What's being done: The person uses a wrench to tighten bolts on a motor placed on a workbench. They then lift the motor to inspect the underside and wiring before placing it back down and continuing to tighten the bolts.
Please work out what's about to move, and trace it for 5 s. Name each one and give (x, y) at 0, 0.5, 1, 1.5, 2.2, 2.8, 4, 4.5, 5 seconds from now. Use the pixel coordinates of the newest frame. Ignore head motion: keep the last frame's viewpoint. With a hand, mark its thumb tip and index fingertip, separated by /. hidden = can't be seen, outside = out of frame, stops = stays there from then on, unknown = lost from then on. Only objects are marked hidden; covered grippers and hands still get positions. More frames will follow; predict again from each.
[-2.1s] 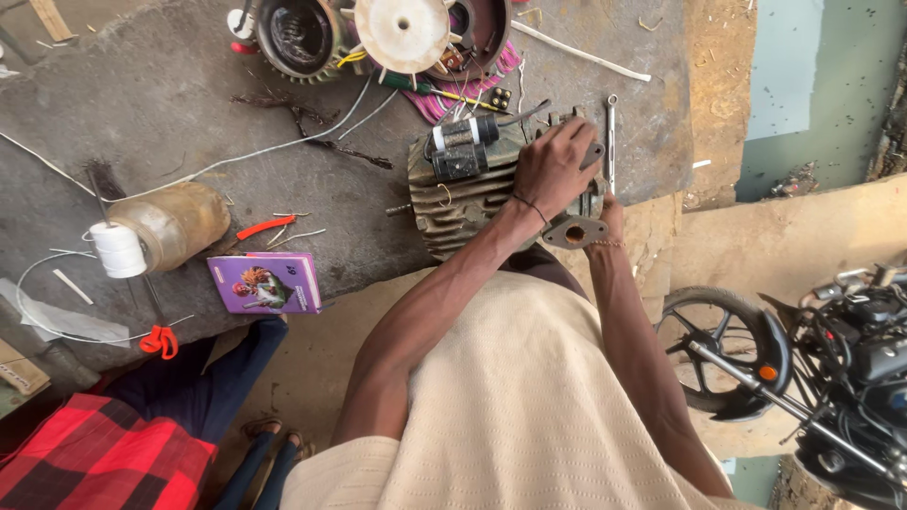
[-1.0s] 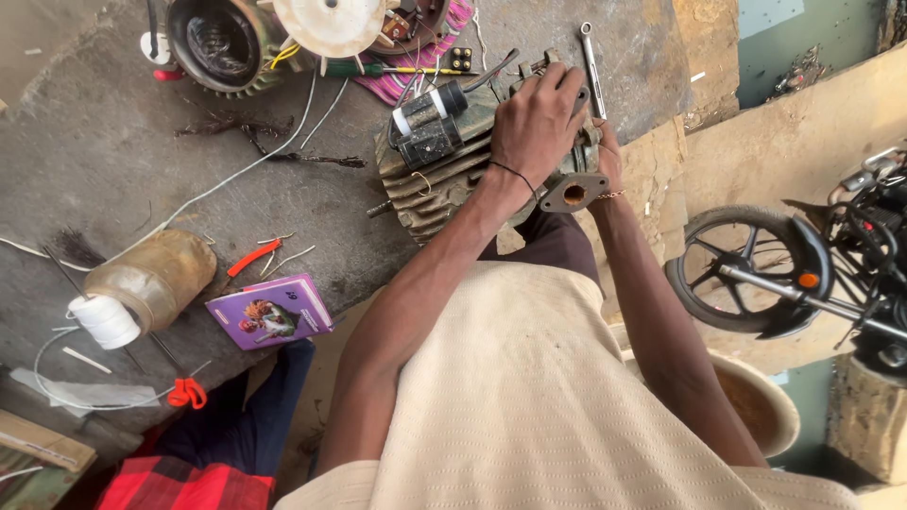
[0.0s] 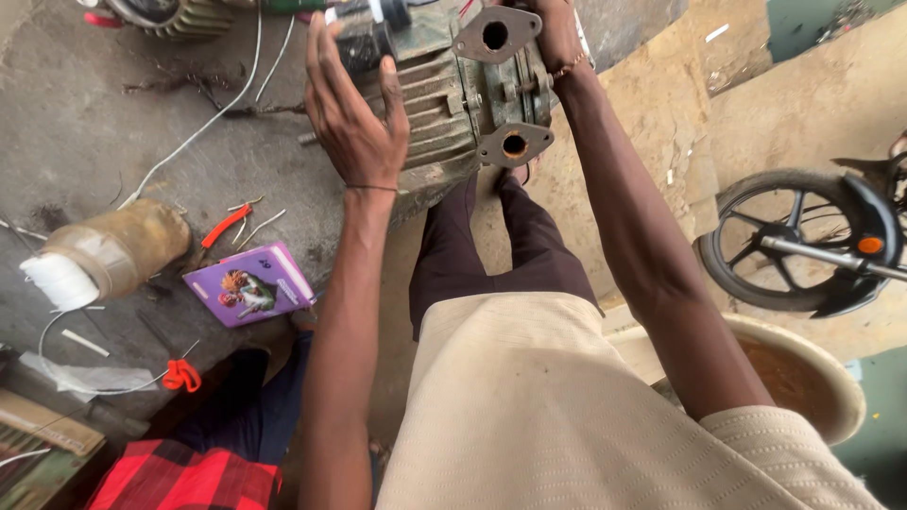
green finned pump motor with capacitors: (432, 92) (403, 154) (362, 164) (378, 185) (371, 199) (350, 200) (330, 204) (322, 208) (379, 199)
left hand: (385, 60)/(328, 19) (420, 133)/(422, 68) (316, 72)/(278, 41) (313, 82)/(283, 93) (320, 136)/(302, 133) (279, 159)/(279, 155) (268, 166)/(254, 163) (270, 165)/(253, 162) (328, 138)/(315, 129)
right hand: outside (497, 203)/(490, 194) (455, 230)/(449, 222) (478, 199)/(461, 191) (460, 238)/(455, 228) (424, 223)/(418, 218) (406, 236)/(400, 231) (400, 241)/(392, 235) (437, 204)/(421, 203)

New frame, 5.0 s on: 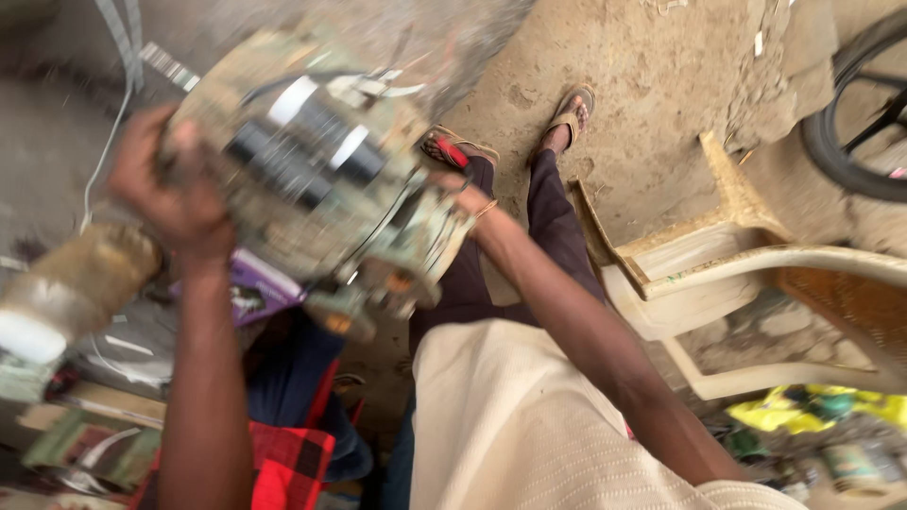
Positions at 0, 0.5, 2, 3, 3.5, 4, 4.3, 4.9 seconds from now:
green finned pump motor with capacitors: (319, 177) (336, 166) (340, 167) (339, 157) (342, 146) (328, 126) (326, 126) (331, 116)
left hand: (189, 129)/(187, 112) (231, 46)/(230, 33) (187, 60)/(196, 48) (193, 58)/(197, 46) (209, 41)/(204, 26) (215, 16)/(210, 7) (208, 16)/(208, 14) outside/(214, 6)
right hand: (403, 162)/(386, 162) (507, 141)/(503, 135) (424, 146)/(427, 129) (433, 134)/(438, 129) (438, 114)/(439, 122) (413, 105)/(425, 97) (404, 112)/(421, 106) (426, 99)/(437, 89)

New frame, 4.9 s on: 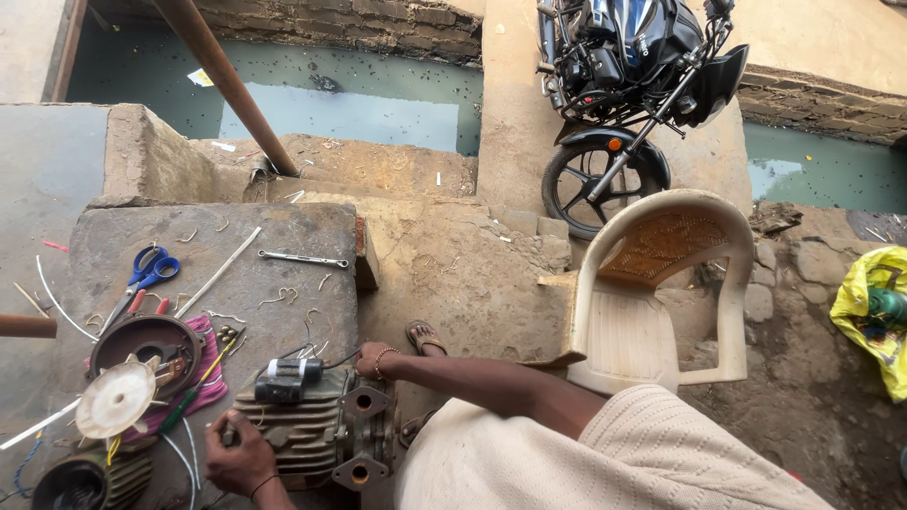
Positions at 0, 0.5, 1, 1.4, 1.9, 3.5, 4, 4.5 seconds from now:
green finned pump motor with capacitors: (312, 421) (314, 419) (315, 419) (320, 421) (304, 438) (265, 499) (272, 499) (281, 492)
left hand: (230, 410)/(233, 417) (234, 408)/(235, 413) (231, 401)/(231, 404) (240, 400)/(236, 413) (233, 441)/(241, 462) outside stops
right hand: (350, 370)/(354, 365) (353, 372)/(358, 362) (353, 371)/(357, 357) (375, 352)/(370, 358) (331, 364)/(335, 375) unknown

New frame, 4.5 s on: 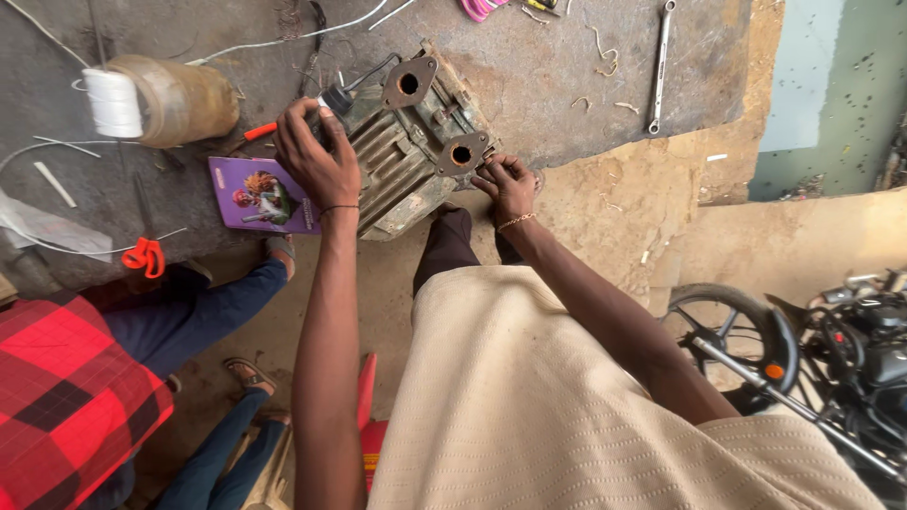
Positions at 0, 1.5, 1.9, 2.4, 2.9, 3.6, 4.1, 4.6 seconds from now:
green finned pump motor with capacitors: (401, 144) (400, 146) (400, 146) (404, 147) (402, 149) (398, 153) (422, 143) (523, 65)
small metal bolt: (482, 164) (466, 171) (465, 173) (468, 172) (468, 172) hidden hidden hidden
left hand: (325, 111)/(315, 107) (322, 102)/(313, 100) (322, 103)/(313, 101) (324, 97)/(312, 93) (327, 97)/(314, 94) (317, 169)/(307, 148) (351, 170)/(328, 149) (443, 75)/(429, 49)
right hand: (490, 148)/(492, 148) (461, 157)/(468, 166) (464, 155)/(468, 163) (465, 161)/(468, 164) (465, 159)/(469, 162) (464, 157)/(481, 137) (508, 156)/(518, 144) (657, 79)/(648, 75)

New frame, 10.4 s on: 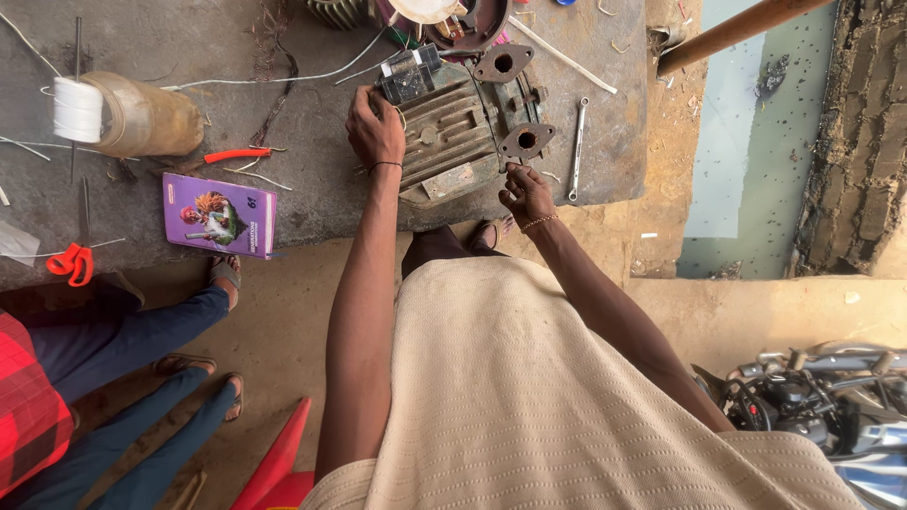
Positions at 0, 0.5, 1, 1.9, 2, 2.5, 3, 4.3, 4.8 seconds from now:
silver wrench: (578, 149) (578, 149) (578, 149) (557, 193) (543, 198) (530, 195) (528, 194) (533, 191) (524, 194)
left hand: (371, 59)/(380, 67) (371, 59)/(380, 66) (371, 62)/(380, 70) (371, 67)/(380, 74) (372, 67)/(382, 75) (372, 68)/(378, 70) (373, 72)/(384, 78) stops
right hand: (506, 148)/(504, 153) (506, 146)/(507, 154) (505, 146)/(505, 157) (554, 204)/(546, 187) (539, 213)/(529, 190) (520, 208)/(507, 179) (536, 217)/(515, 185) (532, 211)/(519, 176) (530, 227)/(520, 192)

